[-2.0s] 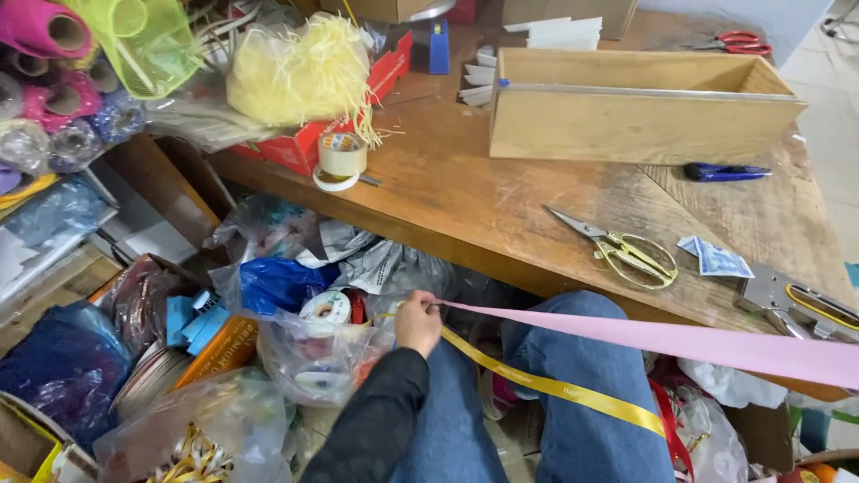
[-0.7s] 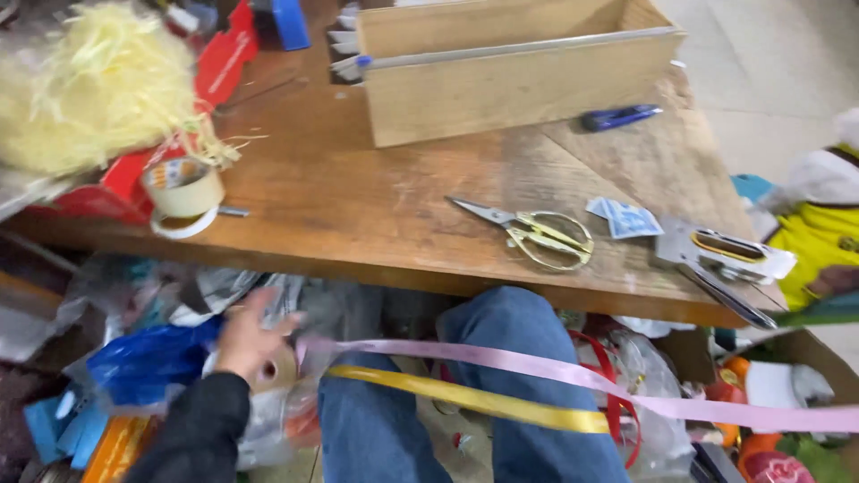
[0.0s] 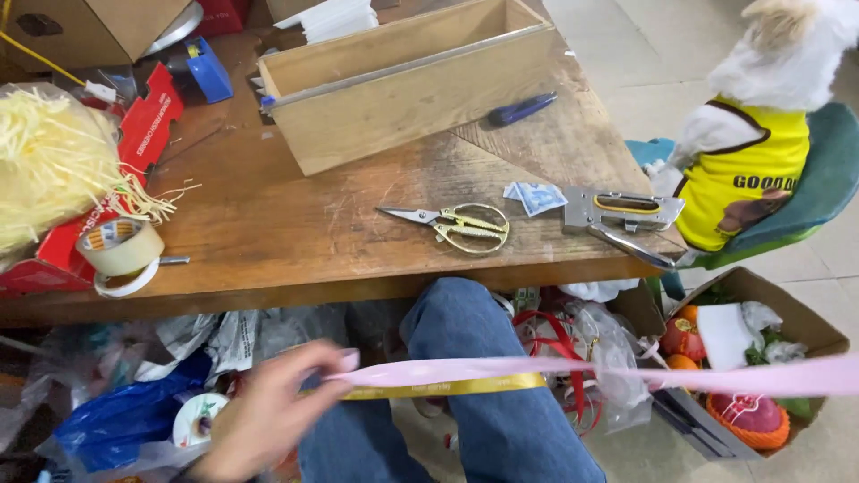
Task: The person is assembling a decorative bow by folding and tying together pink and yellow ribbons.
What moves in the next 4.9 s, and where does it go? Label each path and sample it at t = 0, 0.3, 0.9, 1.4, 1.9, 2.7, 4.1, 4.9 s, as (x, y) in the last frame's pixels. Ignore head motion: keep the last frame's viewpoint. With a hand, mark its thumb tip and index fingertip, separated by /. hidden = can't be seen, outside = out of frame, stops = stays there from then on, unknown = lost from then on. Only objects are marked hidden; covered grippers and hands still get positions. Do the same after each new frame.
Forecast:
pink satin ribbon: (537, 366) (453, 415) (494, 407) (496, 428) (484, 390) (514, 335) (469, 454) (498, 454)
yellow satin ribbon: (450, 388) (450, 388) (450, 388) (450, 398) (411, 398) (396, 321) outside outside
left hand: (352, 390)/(349, 385) (174, 451)/(181, 424) (476, 429)/(466, 421) (466, 449)/(443, 440) (391, 417)/(393, 396) (404, 426)/(351, 424) unknown

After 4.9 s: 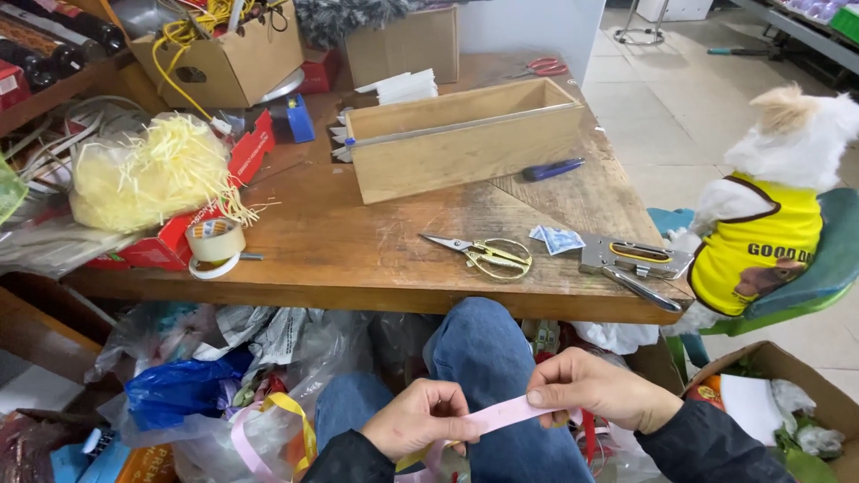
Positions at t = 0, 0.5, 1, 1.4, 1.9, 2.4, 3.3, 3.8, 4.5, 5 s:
pink satin ribbon: (499, 415) (497, 418) (505, 395) (543, 377) (587, 396) (596, 379) (512, 377) (547, 322) (558, 306) (546, 312)
yellow satin ribbon: (416, 459) (489, 437) (534, 391) (515, 369) (625, 380) (595, 384) (562, 408) (576, 357) (557, 356) (551, 366)
left hand: (481, 427)/(467, 424) (468, 438)/(484, 421) (464, 433)/(469, 440) (367, 453)/(374, 441) (360, 449)/(361, 411) (551, 412)/(551, 423) (506, 370)/(508, 383) (529, 338)/(530, 349) (524, 349)/(529, 354) (528, 339)/(536, 345)
right hand: (527, 394)/(534, 413) (528, 402)/(514, 408) (564, 366)/(548, 368) (740, 278)/(713, 268) (673, 328)/(641, 329) (655, 345)/(634, 349) (596, 402)/(584, 394) (580, 315)/(570, 297) (586, 267)/(575, 266) (563, 282)/(554, 273)

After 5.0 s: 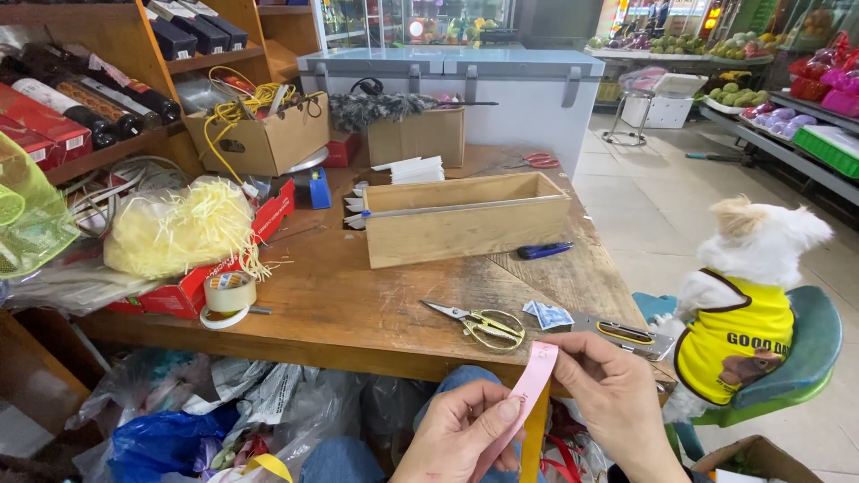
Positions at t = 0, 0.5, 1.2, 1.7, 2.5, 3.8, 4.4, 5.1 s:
pink satin ribbon: (533, 380) (534, 382) (521, 381) (515, 390) (506, 400) (490, 405) (490, 450) (493, 424)
yellow satin ribbon: (536, 429) (538, 429) (506, 383) (501, 383) (494, 390) (476, 388) (487, 388) (497, 389)
left hand: (516, 404)/(523, 411) (519, 419)/(521, 408) (516, 416)/(511, 420) (507, 423)/(501, 427) (495, 426)/(495, 421) (484, 426)/(493, 411) (489, 434)/(499, 415) (488, 440)/(505, 414)
right hand: (548, 353)/(540, 344) (549, 359)/(539, 347) (542, 372)/(525, 347) (510, 419)/(506, 415) (508, 425)/(505, 424) (501, 430)/(503, 424) stops

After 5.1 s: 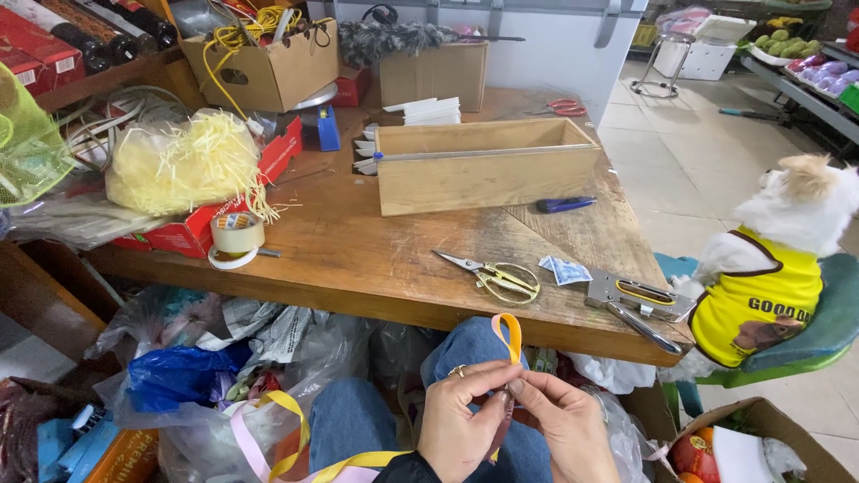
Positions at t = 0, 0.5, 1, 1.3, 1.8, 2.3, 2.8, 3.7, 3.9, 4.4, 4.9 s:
pink satin ribbon: (507, 376) (506, 352) (512, 368) (523, 355) (547, 380) (556, 403) (560, 402) (576, 401) (572, 403) (592, 386) (572, 407)
yellow satin ribbon: (513, 342) (516, 344) (527, 347) (533, 341) (583, 342) (556, 392) (560, 390) (576, 385) (572, 391) (565, 404) (566, 397)
left hand: (502, 392)/(522, 368) (504, 395)/(522, 364) (500, 382)/(499, 372) (514, 408)/(502, 399) (490, 436)/(474, 421) (488, 444)/(488, 425) (499, 443)/(500, 427) (502, 458)/(504, 432) (513, 451)/(501, 428) (509, 464)/(483, 452) (503, 425)/(501, 411)
right hand: (514, 381)/(509, 374) (518, 381)/(514, 374) (518, 378)/(515, 375) (526, 366)/(524, 364) (580, 355)/(576, 350) (634, 353)/(632, 349) (623, 355)/(626, 350) (649, 355)/(650, 355) (652, 357)/(655, 354) (654, 359)/(659, 357) (658, 363)/(663, 356)

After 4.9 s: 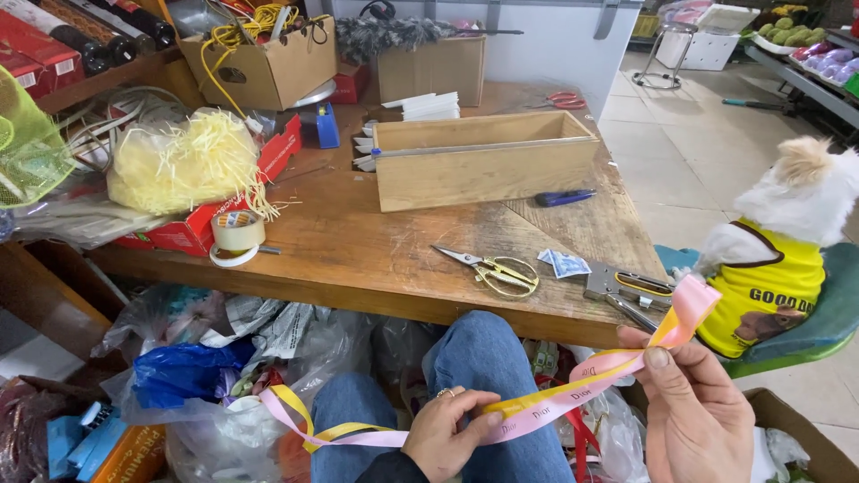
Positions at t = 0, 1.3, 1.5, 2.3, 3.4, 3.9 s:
pink satin ribbon: (570, 398) (578, 406) (534, 429) (500, 409) stops
yellow satin ribbon: (564, 389) (512, 411) (484, 425) (478, 423) (482, 415) (485, 420)
left hand: (502, 417)/(501, 404) (441, 358)/(457, 350) (470, 371)/(455, 356) (482, 407)/(479, 364) (487, 415)/(483, 372) (491, 417)/(489, 374)
right hand: (655, 354)/(659, 347) (610, 390)/(607, 383) (561, 408)/(550, 396) (504, 403)/(493, 403) (496, 402)/(488, 397) (495, 401)/(481, 394)

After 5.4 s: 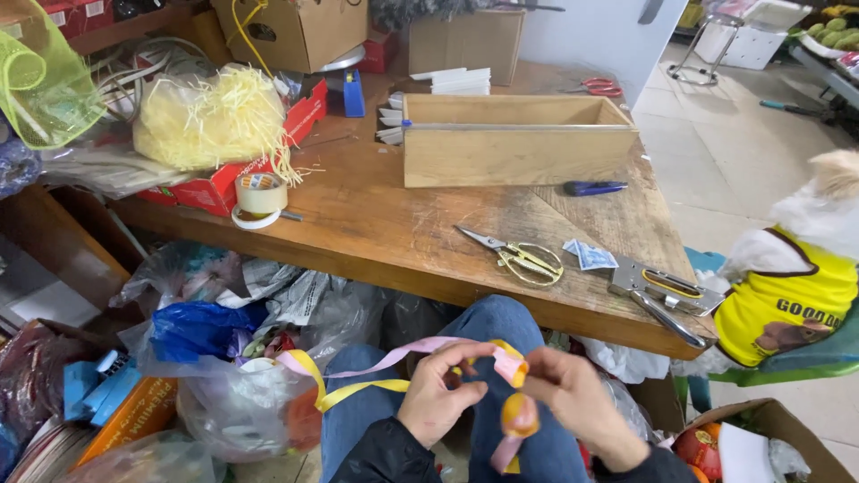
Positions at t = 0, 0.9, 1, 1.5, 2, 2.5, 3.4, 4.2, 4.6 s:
pink satin ribbon: (510, 389) (591, 328) (549, 339) (596, 332) (608, 303) (635, 346) (670, 302) (636, 315) (637, 322)
yellow satin ribbon: (519, 380) (598, 335) (570, 327) (617, 337) (608, 295) (657, 372) (642, 339) (660, 317) (670, 322)
left hand: (482, 393)/(500, 352) (663, 418)/(684, 381) (635, 409)/(648, 349) (529, 351)/(538, 344) (525, 342)/(512, 348) (617, 339)/(644, 317) (625, 303)/(642, 301) (589, 336)/(582, 330) (581, 362)/(581, 358)
right hand: (518, 382)/(515, 374) (678, 286)/(671, 265) (616, 299)/(619, 280) (711, 249)/(685, 268) (734, 242)/(712, 258) (754, 290)/(720, 306) (766, 257)/(728, 281) (745, 246)/(715, 278) (739, 239)/(730, 277)

